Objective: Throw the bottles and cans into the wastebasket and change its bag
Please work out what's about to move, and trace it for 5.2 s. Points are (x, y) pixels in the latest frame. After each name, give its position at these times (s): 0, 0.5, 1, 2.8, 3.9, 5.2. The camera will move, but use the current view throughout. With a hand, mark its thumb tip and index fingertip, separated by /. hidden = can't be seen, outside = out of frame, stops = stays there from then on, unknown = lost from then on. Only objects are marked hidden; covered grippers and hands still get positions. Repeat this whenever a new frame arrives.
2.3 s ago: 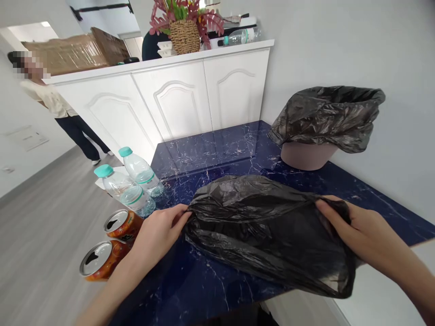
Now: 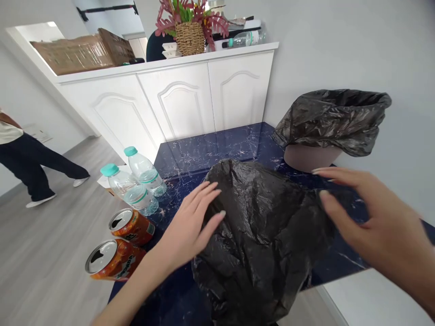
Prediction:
loose black garbage bag: (258, 237) (257, 219) (275, 232) (285, 202) (256, 216) (243, 253)
left hand: (220, 216)/(223, 194) (228, 200)/(224, 182) (232, 202)/(229, 196) (220, 219)/(223, 214) (201, 218)/(206, 205) outside/(202, 298)
right hand: (324, 194)/(317, 175) (250, 224)/(252, 203) (266, 235)/(256, 215) (256, 272)/(230, 246) (261, 203)/(257, 185) (229, 281)/(225, 225)

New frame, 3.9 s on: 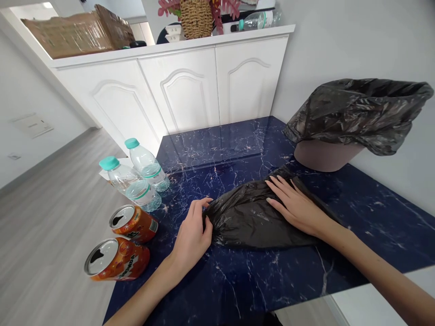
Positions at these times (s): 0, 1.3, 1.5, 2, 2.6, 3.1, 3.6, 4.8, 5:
loose black garbage bag: (265, 216) (257, 258) (257, 247) (258, 237) (253, 237) (257, 230) (260, 237) (255, 231) (254, 231)
left hand: (205, 216)/(212, 202) outside/(215, 316) (242, 303)/(247, 276) (258, 273)/(260, 238) (243, 266)/(253, 232) (241, 274)/(249, 234) (234, 258)/(235, 248) (210, 233)/(239, 218) (212, 232)/(236, 217)
right hand: (269, 201)/(265, 182) (240, 289)/(235, 226) (257, 243)/(248, 228) (275, 232)/(271, 198) (253, 236)/(251, 209) (265, 293)/(244, 250) (287, 246)/(272, 233) (245, 244)/(237, 218) (248, 242)/(237, 219)

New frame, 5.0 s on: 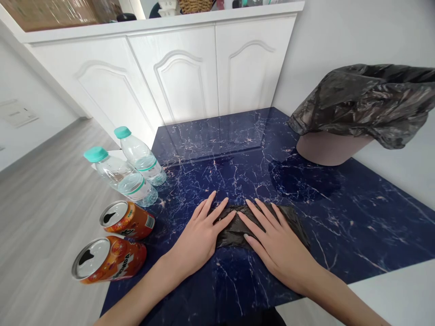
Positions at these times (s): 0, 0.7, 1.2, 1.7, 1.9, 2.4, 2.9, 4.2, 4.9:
loose black garbage bag: (255, 226) (292, 199) (359, 184) (371, 189) (372, 188) (377, 187) stops
pink wastebasket with black liner: (357, 113) (357, 113) (357, 113) (357, 113) (357, 113) (357, 113) (342, 114) (264, 158) (260, 161)
left hand: (211, 228)/(236, 212) (226, 222)/(223, 198) (234, 233)/(231, 207) (235, 233)/(232, 208) (235, 234)/(231, 208) (233, 235)/(232, 208) (232, 236)/(232, 209) (240, 252)/(251, 250) (242, 249)/(253, 250)
right hand: (248, 237)/(237, 214) (299, 208)/(284, 190) (376, 184)/(353, 177) (327, 187)/(340, 171) (335, 191)/(342, 174) (368, 147)/(416, 105) (363, 85)/(375, 77) (295, 184)/(368, 95) (299, 207)/(316, 182)

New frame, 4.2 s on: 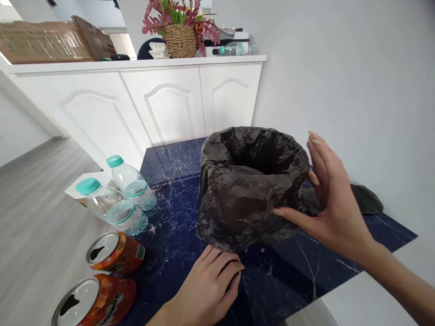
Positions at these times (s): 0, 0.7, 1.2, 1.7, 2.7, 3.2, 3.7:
pink wastebasket with black liner: (250, 186) (250, 179) (257, 179) stops
left hand: (238, 274)/(248, 271) (239, 271)/(250, 270) (243, 277)/(253, 277) (244, 280)/(254, 280) (244, 283)/(250, 280) unknown
right hand: (277, 205)/(312, 143) (286, 222)/(296, 197) (295, 232)/(288, 235) (294, 234)/(288, 236) (294, 237)/(288, 237) stops

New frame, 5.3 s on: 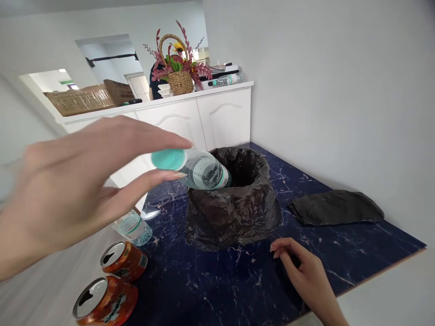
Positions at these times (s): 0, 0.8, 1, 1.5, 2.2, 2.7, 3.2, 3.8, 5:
clear water bottle with teal cap: (130, 225) (130, 225) (130, 225) (130, 225) (134, 223) (160, 204) (211, 168) (228, 186) (228, 186)

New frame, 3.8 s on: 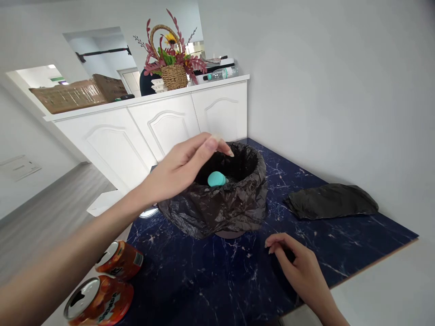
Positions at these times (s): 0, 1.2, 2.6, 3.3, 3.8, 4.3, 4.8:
orange soda can: (100, 302) hidden (139, 261) (157, 218) (181, 164) (186, 172) (174, 175)
orange soda can: (120, 259) (120, 259) (149, 234) (140, 239) stops

